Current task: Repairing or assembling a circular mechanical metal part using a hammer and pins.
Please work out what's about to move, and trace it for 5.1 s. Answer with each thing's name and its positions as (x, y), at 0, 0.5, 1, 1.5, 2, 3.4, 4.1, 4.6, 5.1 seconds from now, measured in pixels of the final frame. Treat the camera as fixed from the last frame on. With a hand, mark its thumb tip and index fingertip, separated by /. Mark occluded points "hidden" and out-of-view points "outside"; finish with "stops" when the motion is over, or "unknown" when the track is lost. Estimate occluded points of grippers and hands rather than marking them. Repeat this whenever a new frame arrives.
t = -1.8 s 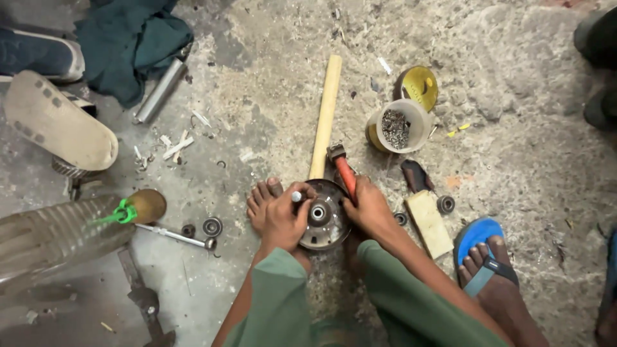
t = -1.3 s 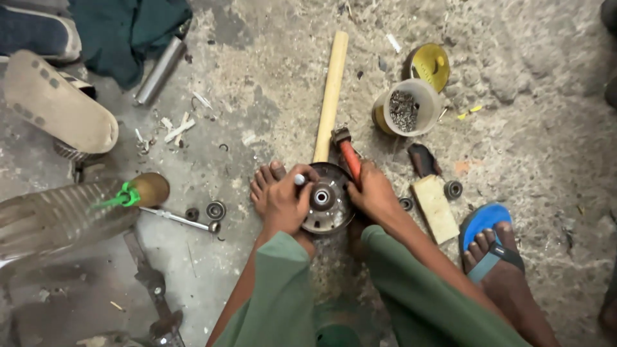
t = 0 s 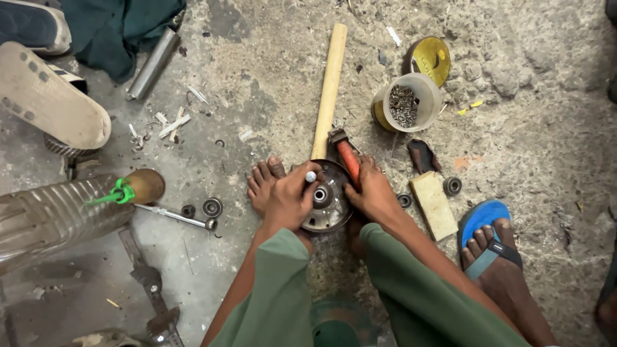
small red-handled hammer: (347, 157) (346, 156) (348, 156) (348, 156) (349, 154) (349, 154) (372, 186) (379, 160) (365, 127)
steel punch: (310, 178) (313, 183) (327, 164) (314, 162) (314, 165) (317, 183) (312, 177) (308, 173) (224, 181)
left hand: (315, 183)/(316, 168) (316, 184)/(317, 171) (330, 176)/(329, 162) (322, 173)/(321, 162) (320, 174)/(320, 163) (319, 184)/(322, 172) (319, 191)/(321, 178) (315, 178)/(315, 164) (229, 169)/(224, 164)
right hand: (346, 188)/(358, 156) (346, 186)/(359, 164) (349, 189)/(361, 167) (349, 188)/(361, 165) (349, 186)/(361, 167) (349, 191)/(365, 169) (387, 212)/(401, 206) (378, 184)/(390, 185) (364, 155)/(377, 144)

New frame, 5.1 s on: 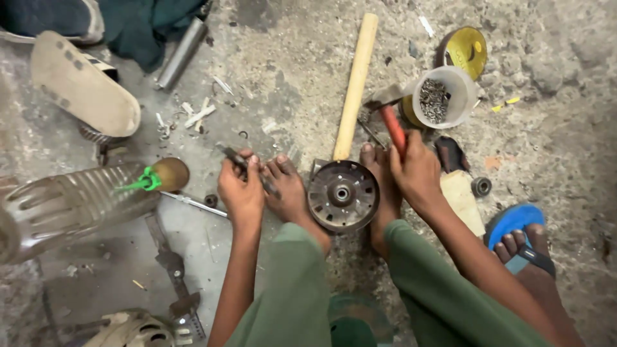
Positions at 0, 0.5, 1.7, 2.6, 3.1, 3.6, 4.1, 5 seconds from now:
round dark metal clutch drum: (342, 196) (327, 193) (342, 159) (334, 143) (247, 97) stops
small red-handled hammer: (391, 121) (380, 108) (385, 125) stops
steel punch: (249, 171) (231, 166) (237, 173) (228, 255) (195, 266) (211, 255) (216, 246) (216, 246)
thin shiny metal rod: (195, 203) (195, 203) (195, 203) (195, 203) (195, 203) (195, 203) (196, 205) (205, 243)
left hand: (254, 159)/(249, 154) (243, 170)/(227, 159) (243, 180)/(240, 172) (243, 256)/(231, 253) (213, 268)/(204, 265) (222, 244)/(203, 244) (203, 209)/(188, 215) (191, 233)/(201, 231)
right hand: (389, 150)/(403, 139) (365, 156)/(371, 135) (376, 157)/(384, 150) (366, 135)/(373, 117) (263, 154)/(258, 142) (236, 231)/(229, 221) (210, 195)/(197, 189) (214, 202)/(188, 190)

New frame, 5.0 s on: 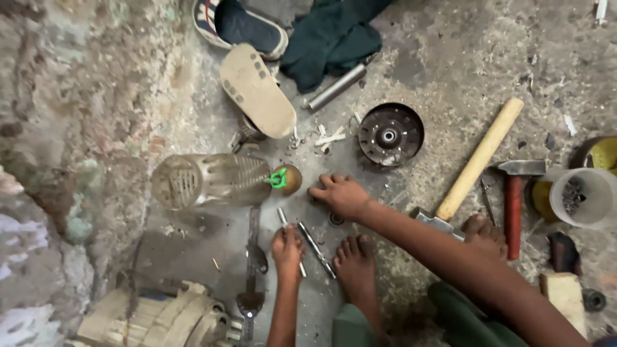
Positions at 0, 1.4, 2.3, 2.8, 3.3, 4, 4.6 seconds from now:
cut-open clear plastic bottle: (212, 180) (250, 182) (226, 224) (241, 188) (239, 184) (211, 222) (218, 220)
thick dark ball bearing: (594, 300) (594, 300) (594, 300) (594, 300) (609, 296) hidden hidden
small steel ball bearing: hidden hidden hidden (534, 287) (534, 287) (518, 262) hidden
left hand: (289, 227)/(297, 228) (231, 178)/(233, 157) (198, 232)/(186, 210) (362, 237)/(354, 230) (331, 243)/(329, 239) (173, 232)/(161, 216) (181, 230)/(169, 210)
right hand: (326, 207)/(309, 189) (249, 167)/(260, 198) (329, 230)/(317, 211) (389, 198)/(384, 183) (581, 290)/(613, 287) (505, 273)/(516, 248) (335, 221)/(326, 209)

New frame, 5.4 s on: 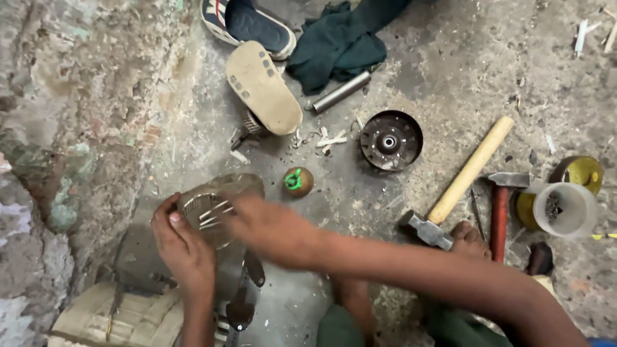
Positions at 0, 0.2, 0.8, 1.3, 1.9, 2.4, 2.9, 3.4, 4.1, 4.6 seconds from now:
translucent plastic jar of pins: (561, 209) (561, 209) (561, 209) (561, 209) (561, 209) (561, 209) (549, 216) (523, 205) (384, 250) (380, 245)
yellow jar lid: (581, 173) (581, 173) (581, 173) (581, 173) (581, 173) (581, 173) (581, 173) (581, 173) (581, 173) (520, 164)
cut-open clear plastic bottle: (217, 210) (219, 218) (212, 205) (212, 192) (184, 182) (222, 183) (214, 173) stops
thick steel cylinder: (341, 92) (341, 92) (341, 92) (350, 109) (276, 291) (273, 283) stops
striped slide sandal with beige sole: (263, 88) (276, 99) (239, 72) stops
helical gear on a shaft: (253, 125) (254, 127) (257, 131) (258, 95) stops
left hand: (174, 211)/(176, 197) (178, 214)/(181, 201) (157, 215)/(166, 201) (164, 199)/(166, 189) (131, 179)/(148, 174) (227, 198)/(223, 193) (348, 247)/(345, 243) (360, 263)/(350, 254) (363, 207)/(395, 217) (349, 208)/(378, 213)
right hand: (245, 233)/(219, 212) (289, 141)/(300, 131) (274, 139)/(263, 122) (333, 118)/(333, 110) (279, 289)/(289, 280) (367, 181)/(372, 179) (526, 244)/(580, 238) (513, 239)/(524, 230) (490, 192)/(522, 164) (497, 169)/(502, 158)

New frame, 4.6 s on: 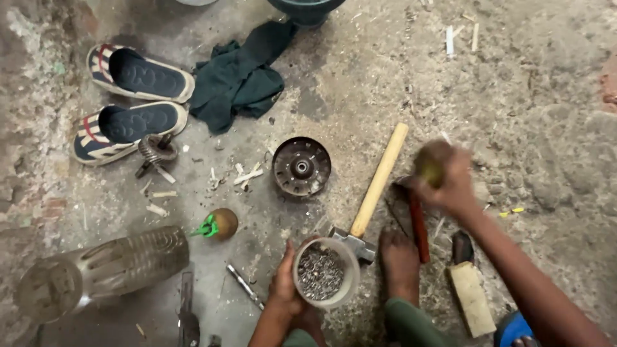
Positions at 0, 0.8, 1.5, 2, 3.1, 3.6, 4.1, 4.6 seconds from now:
translucent plastic jar of pins: (325, 272) (319, 265) (307, 251) (299, 255) (304, 264) (288, 269) (281, 293) (236, 300)
yellow jar lid: (434, 164) (337, 265) (330, 240) (318, 247) (318, 262) (304, 269) (304, 282) (252, 287)
thin dark metal pick: (395, 215) (395, 215) (395, 215) (395, 215) (395, 215) (391, 207) outside hidden
left hand: (289, 241)/(319, 237) (299, 233)/(324, 227) (290, 241)/(299, 228) (275, 241)/(288, 230) (284, 253)/(297, 243) (261, 256)/(281, 241) (268, 288)/(273, 263) (233, 284)/(248, 262)
right hand: (414, 173)/(418, 159) (353, 308)/(316, 275) (318, 244)/(336, 208) (308, 247)/(328, 215) (307, 287)/(317, 230) (394, 218)/(403, 213) (97, 304)/(82, 293) (273, 336)/(232, 258)

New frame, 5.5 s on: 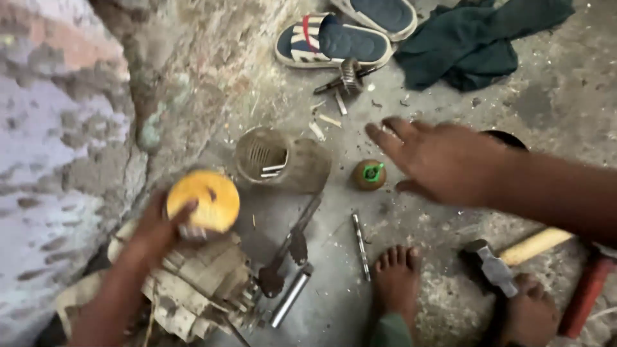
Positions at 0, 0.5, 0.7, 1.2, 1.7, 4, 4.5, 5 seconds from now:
round dark metal clutch drum: (503, 141) (503, 141) (503, 141) (503, 141) (503, 141) outside (436, 280) (323, 233)
small red-handled hammer: (588, 287) (588, 287) (588, 287) (588, 287) (588, 287) (588, 287) (608, 328) (509, 259)
large wooden-handled hammer: (545, 241) (545, 241) (545, 241) (545, 241) (545, 241) (545, 241) (545, 241) (488, 232)
translucent plastic jar of pins: (201, 214) (212, 189) (222, 187) (214, 190) stops
yellow jar lid: (203, 202) (213, 186) (223, 183) (214, 187) stops
cut-open clear plastic bottle: (281, 161) (264, 164) (273, 168) (270, 169) (230, 146) hidden (326, 174) (326, 174)
small oil bottle with green nozzle: (369, 174) (369, 174) (369, 174) (336, 215) (335, 189) (361, 201) stops
left hand: (193, 202)/(181, 190) (209, 179)/(197, 162) (225, 196)/(208, 179) (306, 194)/(339, 169) (277, 162)/(282, 148) unknown
right hand: (389, 196)/(370, 129) (291, 207)/(313, 143) (299, 201)/(324, 143) (359, 224)/(345, 204) (341, 212)/(343, 172) outside/(581, 307) (600, 346)/outside (528, 289)/(527, 267)

